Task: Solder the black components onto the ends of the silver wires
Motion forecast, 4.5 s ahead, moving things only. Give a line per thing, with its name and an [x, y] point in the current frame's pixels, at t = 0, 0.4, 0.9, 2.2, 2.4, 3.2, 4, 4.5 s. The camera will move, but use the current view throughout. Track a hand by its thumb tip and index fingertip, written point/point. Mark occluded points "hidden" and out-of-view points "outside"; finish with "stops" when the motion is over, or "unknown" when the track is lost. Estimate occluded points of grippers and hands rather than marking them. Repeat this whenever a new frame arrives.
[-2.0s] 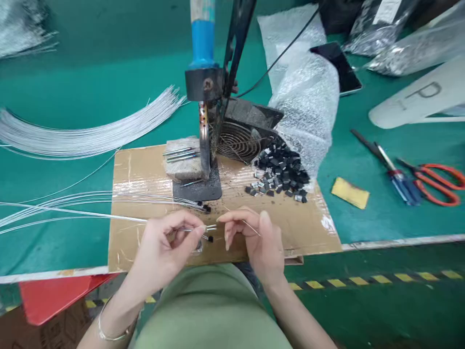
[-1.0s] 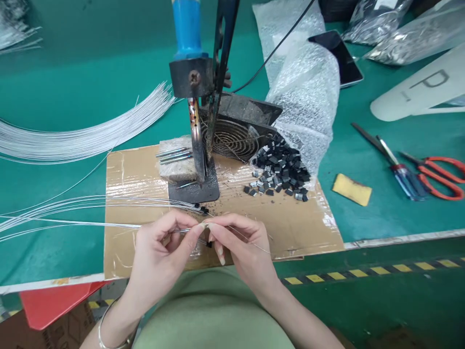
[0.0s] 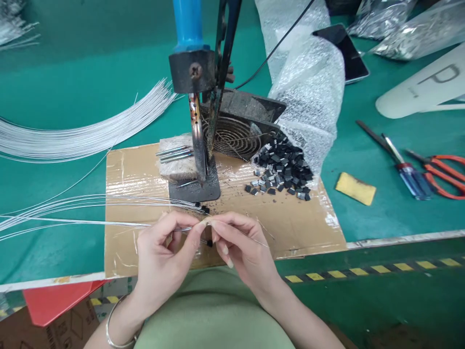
thin solder wire: [251, 238] [255, 226] [250, 240] [262, 239] [293, 230] [286, 227] [257, 232] [257, 232]
small black component: [254, 191] [254, 191] [254, 191] [254, 191] [253, 189] [251, 191] [219, 223] [219, 224]
left hand: [199, 226]/[199, 232] [199, 222]/[199, 227] [199, 222]/[197, 228] [198, 220]/[198, 226] [197, 221]/[198, 219] [199, 223]/[199, 226] [201, 219]/[203, 222] [201, 220]/[203, 222]
right hand: [213, 223]/[209, 228] [218, 218]/[209, 220] [211, 224]/[207, 224] [223, 213]/[215, 209] [249, 191]/[249, 186] [254, 190]/[253, 193] [221, 221]/[213, 221] [220, 222]/[213, 221]

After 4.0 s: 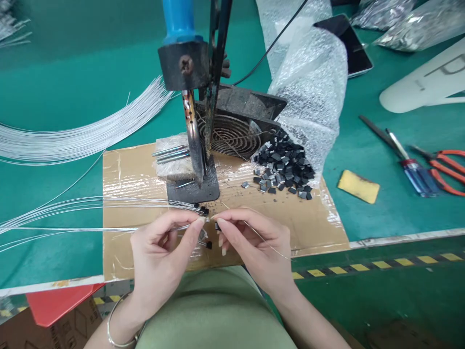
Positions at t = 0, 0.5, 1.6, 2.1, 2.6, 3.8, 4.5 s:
small bunch of silver wires: [116, 230] [117, 229] [117, 231] [120, 228] [119, 226] [116, 209] [114, 201]
thin solder wire: [257, 235] [257, 235] [262, 232] [256, 233] [255, 234] [244, 227] [242, 216]
small black component: [217, 226] [218, 227] [220, 220] [211, 220] [210, 219] [203, 194] [199, 184]
left hand: [200, 222]/[201, 225] [200, 222]/[201, 225] [200, 220]/[201, 223] [204, 221]/[209, 229] [203, 221]/[207, 227] [198, 199]/[198, 205] [195, 191]/[195, 193]
right hand: [220, 223]/[212, 223] [218, 225]/[212, 223] [223, 217]/[218, 216] [215, 220]/[210, 217] [214, 220]/[209, 218] [223, 208]/[229, 221] [219, 196]/[225, 209]

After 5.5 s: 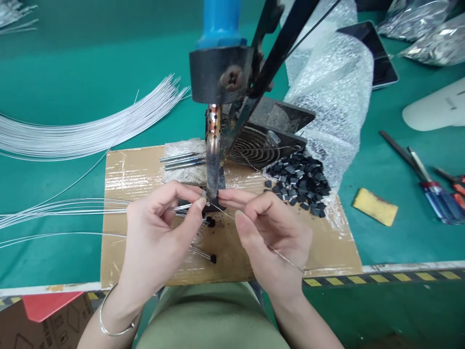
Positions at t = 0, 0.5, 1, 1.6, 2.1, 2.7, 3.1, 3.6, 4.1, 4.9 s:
thin solder wire: [260, 238] [261, 240] [260, 241] [258, 241] [258, 241] [259, 242] [258, 243] [256, 245] [255, 247] [254, 248]
right hand: [233, 213]/[241, 231] [232, 213]/[240, 230] [230, 213]/[240, 230] [229, 212]/[239, 229] [229, 213]/[239, 229] [228, 213]/[239, 228] [227, 213]/[238, 228] [227, 214]/[236, 230] [226, 214]/[232, 229] [225, 217]/[229, 230]

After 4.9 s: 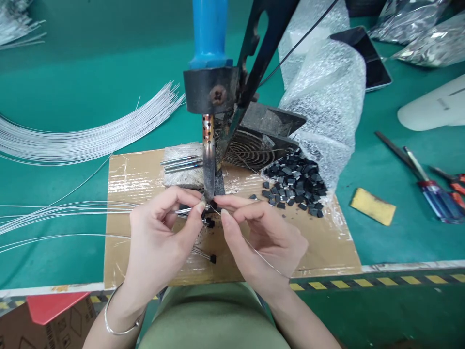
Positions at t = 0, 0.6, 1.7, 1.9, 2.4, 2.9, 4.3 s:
thin solder wire: [251, 246] [249, 245] [248, 244] [249, 246] [320, 243] [307, 234] [308, 242]
left hand: [205, 209]/[207, 210] [204, 207]/[206, 212] [205, 206]/[208, 213] [201, 211]/[204, 218] [128, 174]/[131, 176] [130, 135]/[131, 140] [121, 144]/[126, 146]
right hand: [223, 217]/[227, 229] [222, 217]/[224, 227] [222, 217]/[224, 227] [224, 218]/[225, 230] [287, 205]/[294, 216] [281, 204]/[286, 214] [278, 208]/[284, 213]

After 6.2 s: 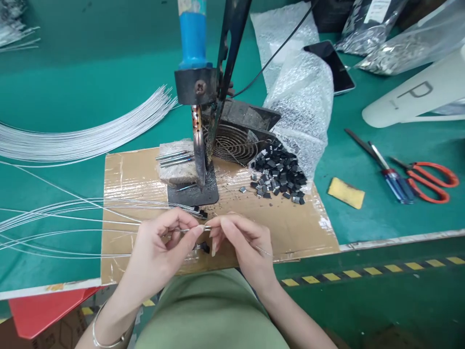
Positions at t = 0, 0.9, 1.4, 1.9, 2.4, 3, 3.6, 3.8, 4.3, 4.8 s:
left hand: [200, 226]/[198, 236] [200, 224]/[198, 233] [199, 224]/[197, 235] [198, 227]/[198, 236] [198, 224]/[199, 231] [197, 221]/[198, 229] [196, 223]/[198, 231] [197, 225]/[198, 232] [197, 223]/[198, 228] [195, 219]/[196, 225]
right hand: [222, 219]/[208, 229] [209, 224]/[206, 227] [211, 224]/[207, 229] [212, 224]/[206, 227] [211, 219]/[207, 225] [210, 222]/[206, 222] [211, 222]/[209, 230] [211, 221]/[208, 228] [211, 220]/[207, 224] [221, 214]/[207, 217]

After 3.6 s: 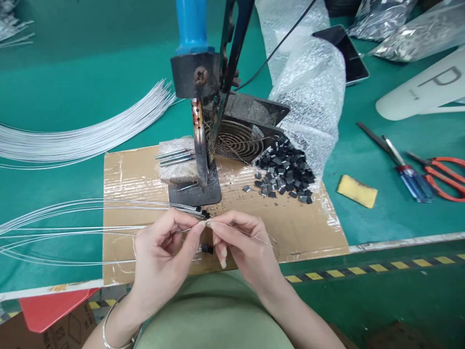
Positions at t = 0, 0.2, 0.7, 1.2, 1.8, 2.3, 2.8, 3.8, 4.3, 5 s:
thin solder wire: [251, 237] [251, 236] [251, 238] [257, 239] [292, 226] [283, 224] [256, 232] [260, 230] [255, 233] [249, 223]
small bunch of silver wires: [120, 229] [120, 229] [119, 230] [120, 231] [117, 231] [121, 226] [120, 223] [121, 214] [121, 208] [119, 201]
small black component: [247, 188] [247, 188] [247, 188] [247, 188] [247, 191] [238, 203] [211, 216] [210, 208] [209, 199] [206, 191]
left hand: [198, 225]/[200, 233] [198, 227]/[200, 234] [199, 225]/[200, 230] [197, 220]/[198, 227] [196, 221]/[199, 224] [197, 216]/[199, 220] [202, 223]/[204, 228] [202, 211]/[201, 218] [201, 205]/[201, 211] [198, 194]/[196, 200]
right hand: [213, 224]/[211, 232] [213, 224]/[211, 230] [214, 223]/[210, 227] [224, 216]/[209, 219] [252, 192]/[253, 195] [237, 205]/[240, 203] [214, 210]/[211, 216] [252, 211]/[232, 187] [228, 212]/[234, 225] [220, 205]/[231, 216]

